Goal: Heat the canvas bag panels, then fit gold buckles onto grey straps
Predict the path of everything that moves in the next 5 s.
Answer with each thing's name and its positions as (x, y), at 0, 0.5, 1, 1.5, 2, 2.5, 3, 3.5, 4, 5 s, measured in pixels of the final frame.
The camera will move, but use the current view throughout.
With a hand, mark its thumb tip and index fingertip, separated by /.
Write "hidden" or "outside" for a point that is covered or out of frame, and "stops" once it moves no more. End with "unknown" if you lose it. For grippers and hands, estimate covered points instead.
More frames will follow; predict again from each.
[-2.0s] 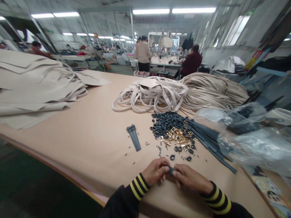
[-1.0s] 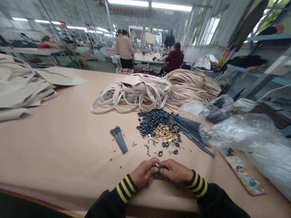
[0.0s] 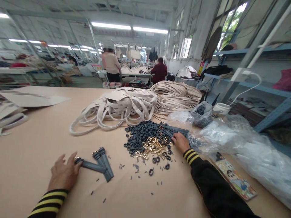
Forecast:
grey strap with gold buckle: (91, 166) (89, 171) stops
grey strap: hidden (187, 153) (159, 180) (151, 181) (152, 193) (154, 188) (151, 192) (151, 192) (154, 189) (152, 188)
gold buckle: hidden hidden (144, 166) (149, 181) (151, 193) (145, 187) (144, 189) (144, 189) (141, 191) (140, 190)
left hand: (83, 161)/(79, 157) (147, 166)/(151, 170) (144, 162)/(146, 161) (141, 176)/(149, 176) (151, 188)/(150, 189) (150, 185)/(145, 189) (148, 185)/(143, 189) (152, 190)/(148, 193) (150, 187)/(147, 192) (149, 187)/(146, 190)
right hand: (174, 138)/(174, 139) (183, 151)/(182, 153) (170, 193)/(166, 185) (149, 183)/(153, 190) (151, 193)/(156, 201) (152, 195)/(153, 202) (152, 191)/(153, 202) (154, 185)/(154, 188) (152, 171)/(153, 173) (139, 165)/(139, 163)

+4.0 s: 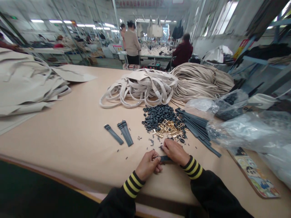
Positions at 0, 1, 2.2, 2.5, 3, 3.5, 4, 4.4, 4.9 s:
grey strap: (165, 159) (163, 158) (166, 153) (168, 155) (166, 152) (167, 149) (167, 161) (163, 164) (162, 164)
dark grey keeper loop: hidden hidden (161, 156) (163, 158) (161, 157) (161, 155) (170, 160) (163, 163) (162, 164)
right hand: (165, 146)/(165, 147) (154, 139)/(153, 138) (162, 154)/(162, 155) (164, 156)/(162, 157) (162, 157)/(161, 156) (160, 157)/(158, 158) (175, 161)/(176, 163) (165, 164)/(168, 173) (162, 164)/(167, 173)

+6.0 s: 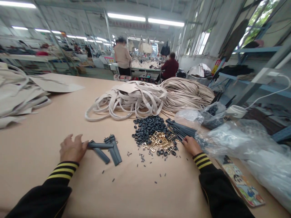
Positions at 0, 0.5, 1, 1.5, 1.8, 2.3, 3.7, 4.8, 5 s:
grey strap: hidden (157, 177) (156, 180) (158, 185) (158, 182) (157, 182) (162, 189) (165, 215) (167, 213)
gold buckle: (89, 145) (81, 148) stops
left hand: (92, 140)/(87, 137) (138, 159)/(142, 162) (143, 166)/(143, 173) (147, 168)/(147, 177) (148, 174)/(147, 174) (148, 174)/(145, 172) (148, 171)/(147, 169) (149, 172)/(150, 170) (149, 176)/(149, 174)
right hand: (184, 141)/(185, 142) (165, 178)/(167, 184) (162, 184)/(163, 189) (154, 183)/(155, 187) (159, 182)/(156, 182) (156, 182)/(154, 183) (155, 191)/(152, 185) (154, 191)/(152, 191) (154, 191)/(153, 189)

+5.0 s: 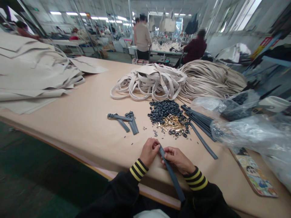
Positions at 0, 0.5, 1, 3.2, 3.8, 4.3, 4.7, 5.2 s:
grey strap: (171, 172) (169, 162) (164, 151) (167, 146) (169, 143) (175, 137) (181, 140) (177, 143)
gold buckle: hidden hidden hidden hidden hidden (167, 124) (170, 136) (170, 142)
left hand: (159, 146)/(160, 145) (161, 152)/(161, 153) (162, 148)/(162, 152) (169, 145)/(166, 143) (167, 135)/(165, 141) (167, 128)/(167, 130) (172, 133)/(169, 138) (173, 140)/(169, 145)

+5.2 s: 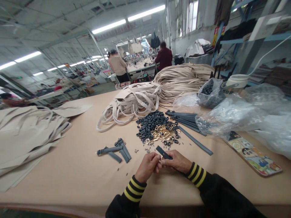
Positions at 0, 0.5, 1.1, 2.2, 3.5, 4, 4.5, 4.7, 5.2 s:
grey strap: (167, 156) (168, 155) (164, 158) (157, 159) hidden hidden (156, 178) (157, 177) (160, 169)
gold buckle: (161, 158) (162, 160) (154, 155) (161, 160) hidden hidden (153, 175) (154, 174) (154, 165)
left hand: (162, 155)/(161, 161) (160, 158)/(160, 158) (156, 153)/(156, 153) (160, 160)/(161, 163) unknown

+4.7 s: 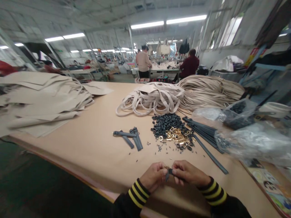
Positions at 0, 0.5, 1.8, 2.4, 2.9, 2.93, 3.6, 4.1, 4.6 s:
grey strap: (170, 173) (171, 167) (173, 158) (177, 158) (177, 161) (177, 161) (177, 158) (175, 163) (174, 167)
gold buckle: (167, 168) (166, 161) (164, 158) (165, 160) (164, 162) (164, 162) hidden hidden (162, 163)
dark grey keeper loop: hidden hidden (176, 157) (175, 159) (172, 161) (171, 161) (168, 161) (173, 164) (177, 167)
left hand: (167, 171)/(167, 172) (167, 160)/(164, 165) (170, 157)/(168, 160) (170, 159)/(169, 163) (170, 161)/(170, 165) (170, 161)/(170, 165) (167, 159)/(168, 165) unknown
right hand: (172, 172)/(174, 176) (170, 172)/(170, 171) (178, 156)/(179, 161) (176, 160)/(177, 165) (174, 163)/(175, 162) (173, 163)/(174, 162) (170, 162)/(171, 163) unknown

